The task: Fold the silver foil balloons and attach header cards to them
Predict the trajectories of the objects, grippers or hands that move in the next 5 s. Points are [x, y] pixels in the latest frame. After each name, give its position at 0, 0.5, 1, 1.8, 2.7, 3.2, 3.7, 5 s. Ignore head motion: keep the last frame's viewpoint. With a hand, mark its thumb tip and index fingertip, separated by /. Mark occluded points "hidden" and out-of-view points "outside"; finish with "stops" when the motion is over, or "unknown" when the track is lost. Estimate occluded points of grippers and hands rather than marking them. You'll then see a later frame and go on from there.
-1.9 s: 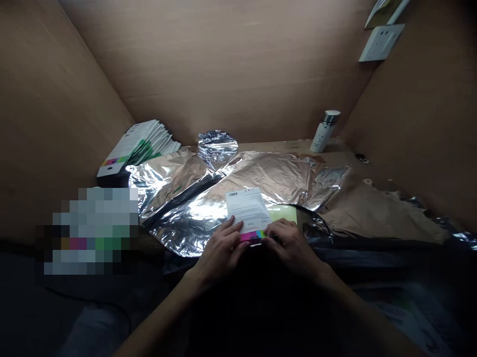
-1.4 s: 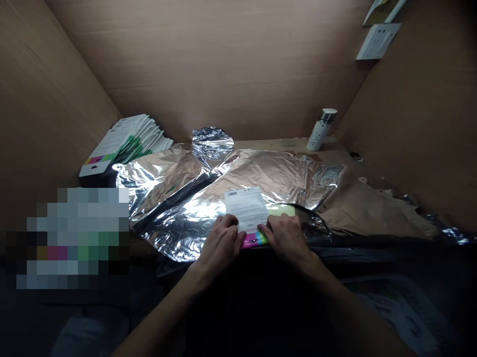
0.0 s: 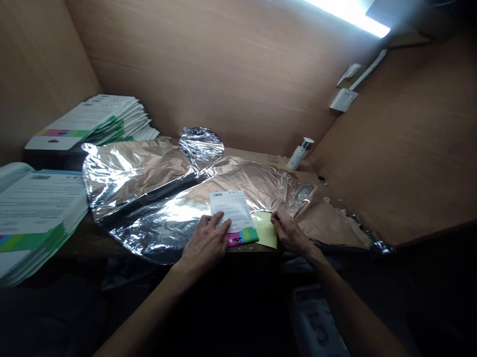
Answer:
white card sleeve with rainbow stripe: [233, 216] [227, 217] [225, 216] [228, 215] outside [360, 323] [376, 327] [376, 327]
silver foil balloon: [216, 186] [216, 186] [216, 186] [216, 186] [216, 186] [216, 186] [226, 185] [245, 191]
left hand: [227, 234]/[231, 222] [224, 232]/[232, 222] [232, 235]/[235, 238] [224, 238]/[228, 235] [290, 331]/[302, 318] [286, 293]/[296, 288] [305, 220]/[298, 204] [357, 255]/[337, 254]
right hand: [273, 219]/[271, 223] [246, 233]/[249, 239] [242, 229]/[242, 227] [242, 224]/[249, 226] outside [375, 330]/[371, 335] [346, 263]/[339, 261] [390, 268]/[371, 272]

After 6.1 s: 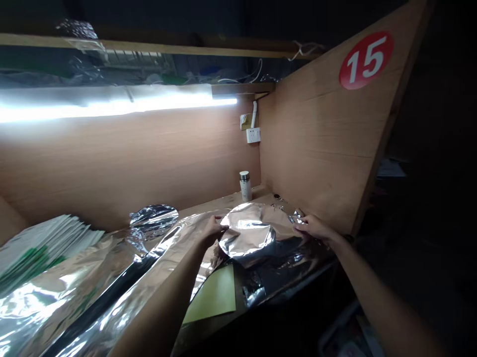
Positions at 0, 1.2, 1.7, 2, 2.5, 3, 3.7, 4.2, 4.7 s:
silver foil balloon: [201, 238] hidden [161, 285] [166, 280] [120, 309] [92, 318] [99, 334] [92, 329] [21, 284]
right hand: [290, 223]/[298, 227] [247, 180]/[247, 177] [212, 249]/[216, 236] [240, 223]/[247, 219] [178, 232]/[180, 228] outside unknown

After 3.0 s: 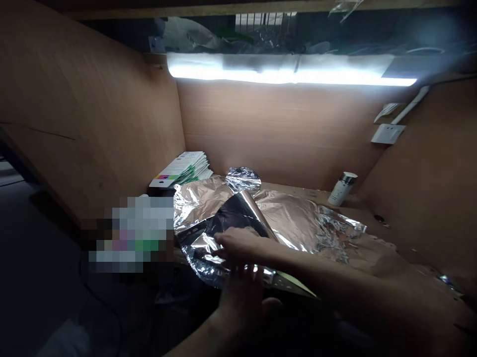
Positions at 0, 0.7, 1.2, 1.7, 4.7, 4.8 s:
silver foil balloon: [227, 220] [223, 231] [219, 227] [199, 181] [325, 240] [316, 235]
left hand: [279, 305]/[265, 258] [228, 297]/[229, 254] [213, 239]/[202, 231] [182, 113]/[174, 113] [319, 315]/[316, 267] [311, 306]/[312, 267]

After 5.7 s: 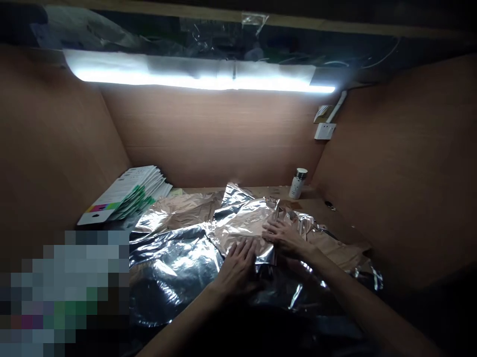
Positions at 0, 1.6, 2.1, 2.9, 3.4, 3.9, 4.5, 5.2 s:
silver foil balloon: [247, 224] [224, 223] [272, 122] [248, 244] [246, 229] [241, 253] [246, 269] [257, 251]
left hand: [264, 286]/[260, 243] [214, 224]/[212, 226] [256, 229]/[251, 216] [246, 300]/[250, 269] [267, 268]/[265, 241] unknown
right hand: [271, 242]/[260, 237] [243, 239]/[237, 234] [299, 107]/[305, 120] [254, 261]/[255, 257] [256, 211]/[248, 211] [257, 274]/[252, 268] [278, 297]/[270, 289] [270, 249]/[276, 255]

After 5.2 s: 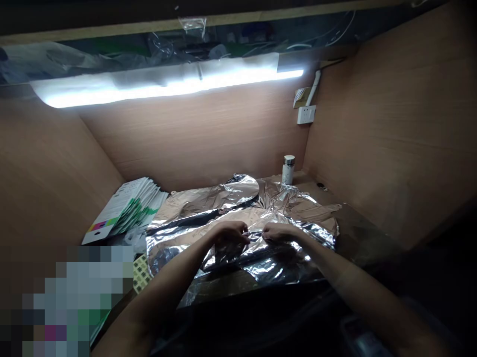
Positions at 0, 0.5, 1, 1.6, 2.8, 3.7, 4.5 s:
silver foil balloon: [252, 241] [245, 263] [217, 286] [234, 250] [252, 266] [257, 258] [238, 258]
white card sleeve with rainbow stripe: [73, 311] [73, 311] [73, 311] [81, 303] [207, 247] [206, 250] hidden
left hand: [250, 244]/[245, 238] [239, 246]/[244, 246] [211, 296]/[206, 286] [63, 314]/[44, 316] [186, 247]/[220, 231] [188, 260]/[218, 232] unknown
right hand: [264, 237]/[270, 242] [251, 247]/[246, 248] [223, 274]/[221, 266] [236, 247]/[241, 250] [247, 253]/[238, 251] [249, 252]/[238, 244] [243, 250]/[240, 251]

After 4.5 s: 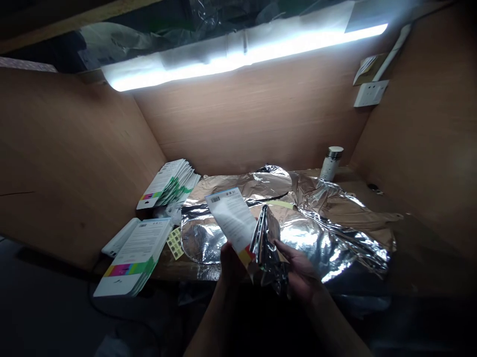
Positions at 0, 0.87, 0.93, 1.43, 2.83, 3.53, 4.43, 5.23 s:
silver foil balloon: [268, 250] [262, 267] [258, 259] hidden hidden hidden hidden hidden
stack of silver foil balloons: [289, 216] [289, 216] [289, 216] [289, 216] [289, 216] [279, 219] [285, 208] [288, 195]
white card sleeve with rainbow stripe: hidden [241, 229] [238, 227] [252, 239] [249, 243] [244, 235] [258, 213] [255, 198]
right hand: [274, 244]/[271, 244] [264, 243]/[271, 248] [261, 255]/[263, 246] [245, 291]/[247, 265] [264, 256]/[268, 258] [320, 272]/[334, 254] [283, 250]/[282, 238] [271, 219]/[271, 211]

